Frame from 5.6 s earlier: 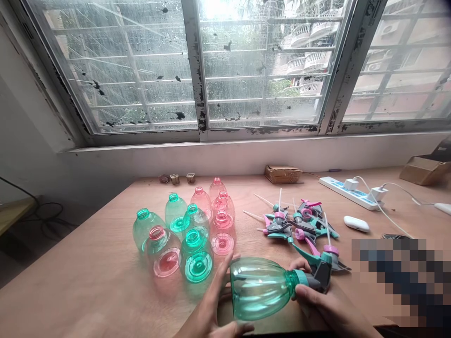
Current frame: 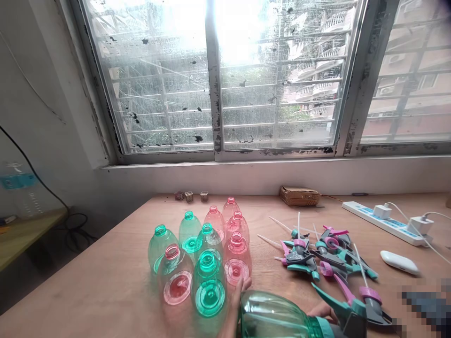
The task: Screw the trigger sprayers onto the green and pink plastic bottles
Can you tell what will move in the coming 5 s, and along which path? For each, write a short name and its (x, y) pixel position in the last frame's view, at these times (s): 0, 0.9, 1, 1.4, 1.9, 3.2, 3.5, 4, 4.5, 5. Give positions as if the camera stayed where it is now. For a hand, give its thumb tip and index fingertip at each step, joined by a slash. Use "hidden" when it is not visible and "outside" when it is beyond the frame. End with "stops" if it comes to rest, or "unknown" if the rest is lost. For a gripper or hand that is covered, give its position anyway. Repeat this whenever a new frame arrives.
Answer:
green plastic bottle: (273, 317) (278, 331) (279, 335) (280, 336) (279, 332) (282, 330) (287, 331) (292, 331) (292, 323) (293, 325)
teal and grey trigger sprayer: hidden hidden hidden (354, 327) (354, 327) (356, 323) (363, 322) (367, 319) stops
left hand: (242, 328)/(245, 277) outside/(246, 277) outside/(243, 279) outside/(247, 279) outside/(242, 277) outside/(249, 280) outside/(254, 284) outside/(256, 285) outside/(258, 289) outside/(255, 286)

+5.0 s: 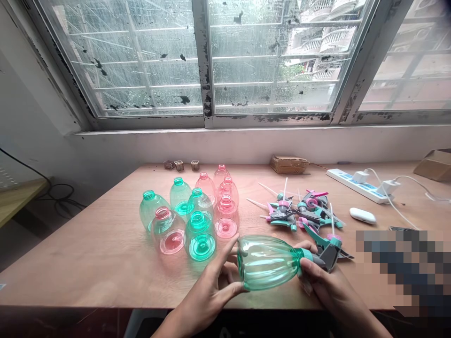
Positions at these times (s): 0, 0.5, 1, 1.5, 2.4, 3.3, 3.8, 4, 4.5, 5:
teal and grey trigger sprayer: (327, 254) (326, 256) (326, 256) (325, 257) (324, 256) (323, 255) (322, 258) stops
left hand: (247, 288)/(238, 238) (249, 296)/(237, 240) (250, 299)/(236, 234) (253, 294)/(237, 232) (251, 305)/(235, 234) (249, 298)/(237, 236) (246, 292)/(234, 235) (248, 296)/(231, 233) (249, 290)/(230, 229) (252, 299)/(233, 232)
right hand: (299, 256)/(295, 256) (295, 260)/(290, 250) (297, 260)/(294, 253) (296, 265)/(291, 254) (296, 259)/(295, 262) (295, 260)/(295, 260) (293, 263)/(292, 261) (292, 266)/(290, 263) stops

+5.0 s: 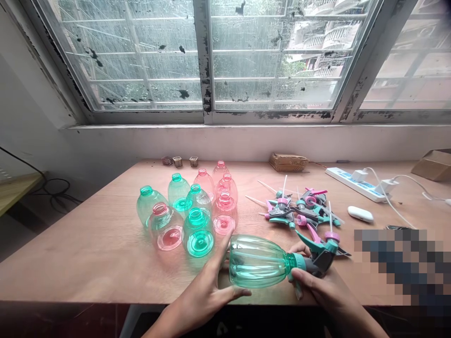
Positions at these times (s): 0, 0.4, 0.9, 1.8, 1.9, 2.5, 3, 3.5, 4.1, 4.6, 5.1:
green plastic bottle: (258, 262) (259, 262) (261, 261) (263, 258) (263, 257) (264, 260) (261, 262) (259, 255) (261, 252) (265, 253) (263, 259)
left hand: (249, 295)/(231, 229) (248, 293)/(235, 233) (248, 292)/(236, 233) (251, 290)/(236, 234) (252, 291)/(237, 235) (248, 290)/(236, 235) (234, 264)/(232, 232) (244, 277)/(234, 232) stops
right hand: (290, 266)/(288, 260) (291, 265)/(289, 257) (294, 262)/(291, 257) (293, 261)/(292, 254) (294, 262)/(292, 253) (295, 260)/(293, 255) (292, 264)/(290, 255) (291, 260)/(290, 259) (293, 256)/(291, 253) (298, 254)/(296, 255) (294, 260)/(293, 258)

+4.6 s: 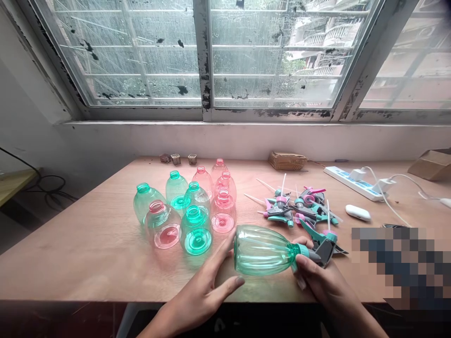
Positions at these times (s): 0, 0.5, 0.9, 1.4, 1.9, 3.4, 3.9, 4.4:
green plastic bottle: (263, 251) (261, 257) (257, 260) (259, 259) (261, 257) (257, 270) (256, 268) (256, 273)
teal and grey trigger sprayer: (322, 248) (320, 252) (318, 256) (319, 254) (319, 254) (316, 255) (310, 249) (317, 260)
left hand: (240, 278)/(234, 231) (242, 278)/(230, 233) (244, 281)/(230, 228) (244, 282)/(231, 228) (245, 291)/(232, 231) (246, 307)/(230, 233) (249, 314)/(235, 236) (244, 308)/(235, 238)
right hand: (296, 252)/(294, 253) (292, 258)/(291, 256) (288, 266)/(287, 262) (291, 264)/(289, 256) (293, 261)/(290, 256) (290, 271)/(286, 253) (291, 261)/(284, 269) (294, 271)/(287, 268)

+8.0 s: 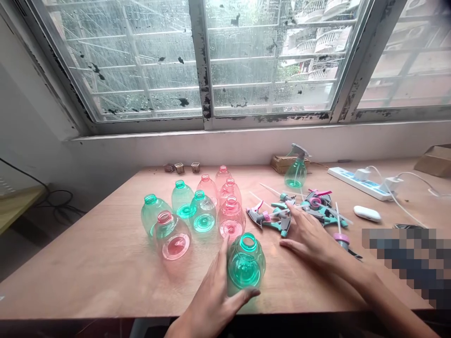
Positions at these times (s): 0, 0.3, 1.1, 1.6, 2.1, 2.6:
green plastic bottle: (246, 262) (247, 263) (250, 259) (256, 265) (263, 271) (264, 266)
teal and grey trigger sprayer: (283, 223) (301, 213) (309, 236) (315, 255) (321, 258) (330, 262)
left hand: (252, 290)/(230, 233) (253, 293)/(234, 236) (245, 281)/(240, 240) (257, 294)/(249, 245) (253, 292)/(238, 236) (255, 299)/(239, 233)
right hand: (281, 237)/(283, 204) (291, 213)/(295, 192) unknown

